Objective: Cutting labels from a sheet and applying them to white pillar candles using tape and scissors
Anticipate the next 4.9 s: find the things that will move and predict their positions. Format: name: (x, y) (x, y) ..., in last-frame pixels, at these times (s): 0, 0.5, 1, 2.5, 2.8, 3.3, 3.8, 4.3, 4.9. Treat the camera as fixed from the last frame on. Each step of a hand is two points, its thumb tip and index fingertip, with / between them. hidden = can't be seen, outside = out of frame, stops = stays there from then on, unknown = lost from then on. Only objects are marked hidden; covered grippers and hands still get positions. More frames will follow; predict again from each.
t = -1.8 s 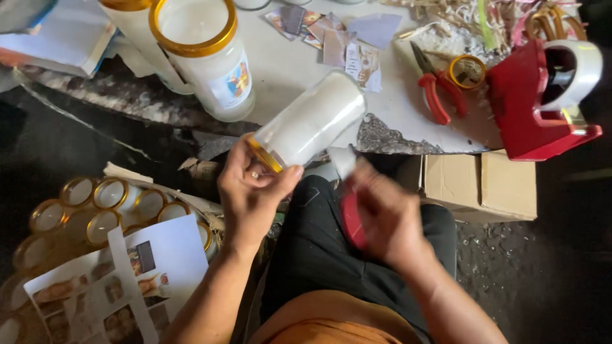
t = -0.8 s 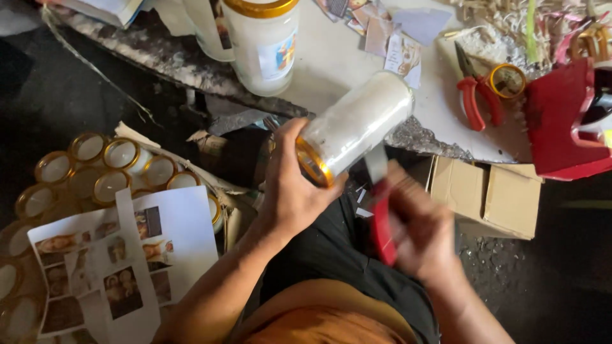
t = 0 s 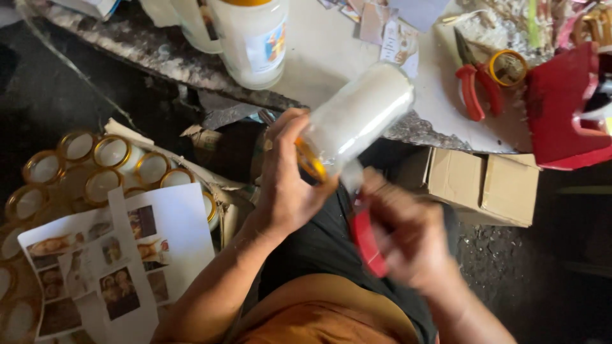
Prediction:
white glass candle with gold rim: (356, 120) (347, 130) (389, 81) (397, 94) (396, 95) (397, 96) (406, 69) (391, 107) (391, 107)
red-handled scissors: (360, 210) (430, 158) (485, 116) stops
left hand: (333, 161)/(304, 119) (329, 169)/(304, 124) (389, 105)/outside (415, 138)/(428, 56) (414, 138)/(432, 57) (410, 138)/(430, 54) (422, 120)/(416, 52) (264, 151)/(344, 130) (344, 173)/(340, 151)
right hand: (369, 221)/(380, 171) (438, 150)/(438, 121) (431, 126)/(457, 42) (425, 80)/(455, 21) (445, 71)/(457, 26) (404, 110)/(462, 33) (538, 204)/(459, 141) (473, 185)/(403, 151) (324, 238)/(322, 175)

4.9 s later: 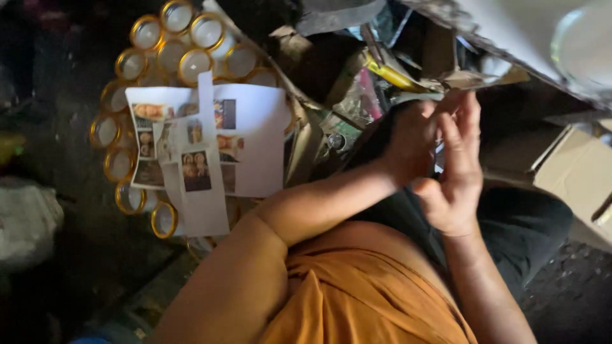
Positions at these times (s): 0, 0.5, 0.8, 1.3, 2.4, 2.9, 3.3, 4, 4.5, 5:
white glass candle with gold rim: (588, 48) (588, 48) (588, 48) (588, 48) (588, 48) (588, 48) (588, 48) outside outside outside
left hand: (459, 121)/(467, 91) (467, 151)/(460, 145) (471, 152)/(466, 114) (444, 117)/(467, 103) (477, 115)/(466, 109) (465, 131)/(475, 109) outside outside outside outside
right hand: (421, 188)/(448, 113) (440, 135)/(458, 106) (463, 121)/(434, 109) (456, 144)/(477, 103) (470, 131)/(442, 126) (465, 128)/(446, 134) (473, 133)/(473, 130) outside outside outside

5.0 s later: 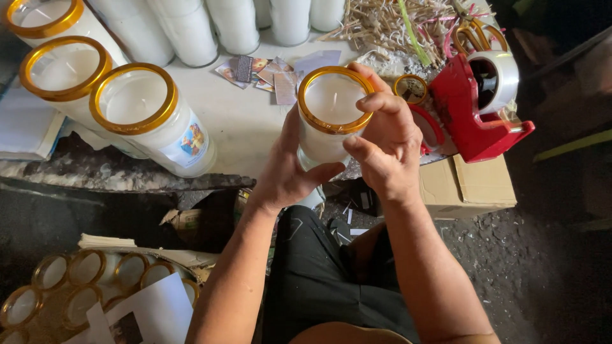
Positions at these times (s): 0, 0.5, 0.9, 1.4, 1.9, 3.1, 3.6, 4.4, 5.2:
left hand: (344, 165)/(315, 93) (344, 166)/(315, 94) (345, 166)/(315, 95) (343, 167)/(321, 96) (349, 167)/(314, 88) (348, 166)/(311, 97) (348, 165)/(305, 97) (356, 157)/(292, 102) (352, 153)/(294, 101)
right hand: (351, 142)/(365, 109) (354, 142)/(364, 108) (353, 141)/(365, 108) (357, 142)/(364, 103) (350, 135)/(363, 111) (347, 144)/(361, 111) (353, 138)/(361, 107) (375, 136)/(385, 105) (348, 127)/(357, 120)

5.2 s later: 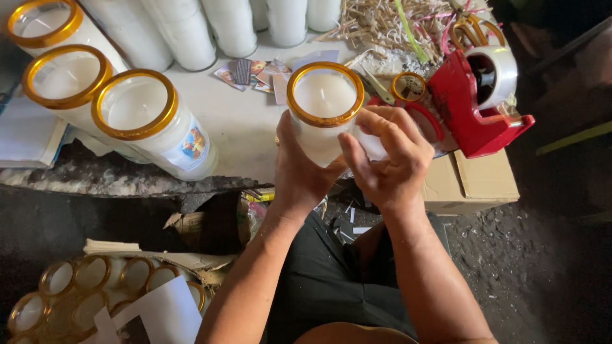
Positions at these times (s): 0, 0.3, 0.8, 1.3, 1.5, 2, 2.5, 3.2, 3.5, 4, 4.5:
red-handled scissors: (400, 105) (400, 105) (400, 105) (400, 105) (400, 105) (410, 127) (350, 207) (349, 196) (348, 192) (348, 197) (347, 199)
left hand: (352, 152)/(292, 102) (350, 153)/(289, 102) (347, 151)/(290, 103) (343, 165)/(304, 94) (344, 163)/(299, 86) (345, 165)/(295, 90) (342, 157)/(300, 94) (342, 158)/(301, 94) (341, 157)/(301, 95) (344, 155)/(299, 99) (346, 152)/(293, 102)
right hand: (346, 126)/(355, 119) (357, 117)/(357, 123) (345, 128)/(362, 127) (359, 129)/(362, 119) (385, 126)/(386, 121) (406, 153)/(415, 120) (385, 236)/(329, 203) (390, 227)/(330, 190) (378, 221)/(329, 184) (380, 222)/(328, 189) (369, 226)/(327, 188)

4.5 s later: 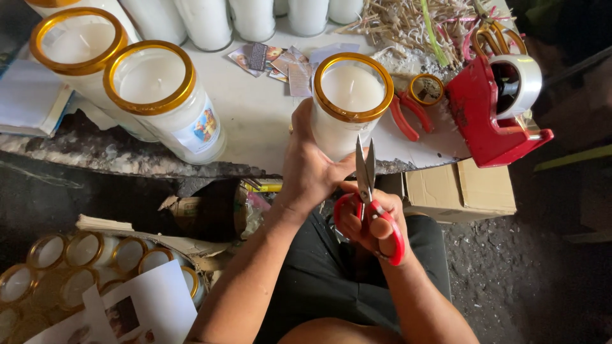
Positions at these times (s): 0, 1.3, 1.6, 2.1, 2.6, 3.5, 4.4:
red-handled scissors: (368, 198) (370, 180) (378, 198) (368, 191) (365, 190) (416, 104) (427, 94)
right hand: (380, 227)/(339, 184) (347, 189)/(382, 153) (351, 209)/(388, 172) (342, 201)/(375, 165) (343, 196)/(369, 166) (405, 132)/(433, 100) (372, 117)/(367, 130)

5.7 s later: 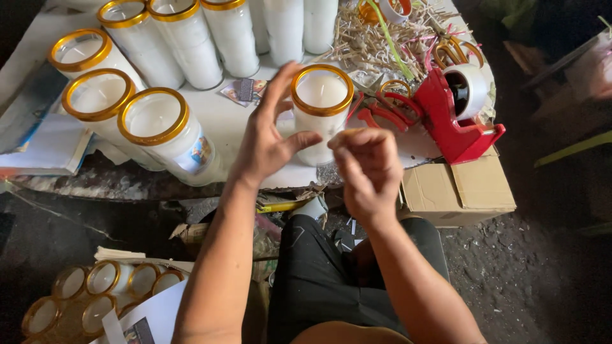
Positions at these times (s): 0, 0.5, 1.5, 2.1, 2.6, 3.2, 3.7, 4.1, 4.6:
red-handled scissors: (394, 105) (391, 106) (386, 117) (400, 116) (387, 125) (344, 192) (330, 167) (382, 156) (383, 130)
left hand: (321, 140)/(293, 67) (338, 133)/(316, 122) (296, 122)/(303, 128) (293, 121)/(299, 127) (296, 120)/(301, 125) (294, 119)/(300, 122) (289, 116)/(295, 121) (264, 123)/(276, 118) (287, 152)/(267, 104)
right hand: (339, 148)/(356, 145) (386, 130)/(391, 116) (397, 128)/(395, 103) (402, 113)/(396, 109) (387, 160)/(391, 118) (350, 228)/(321, 201) (333, 199)/(319, 184) (356, 177)/(359, 155) (377, 134)/(395, 113)

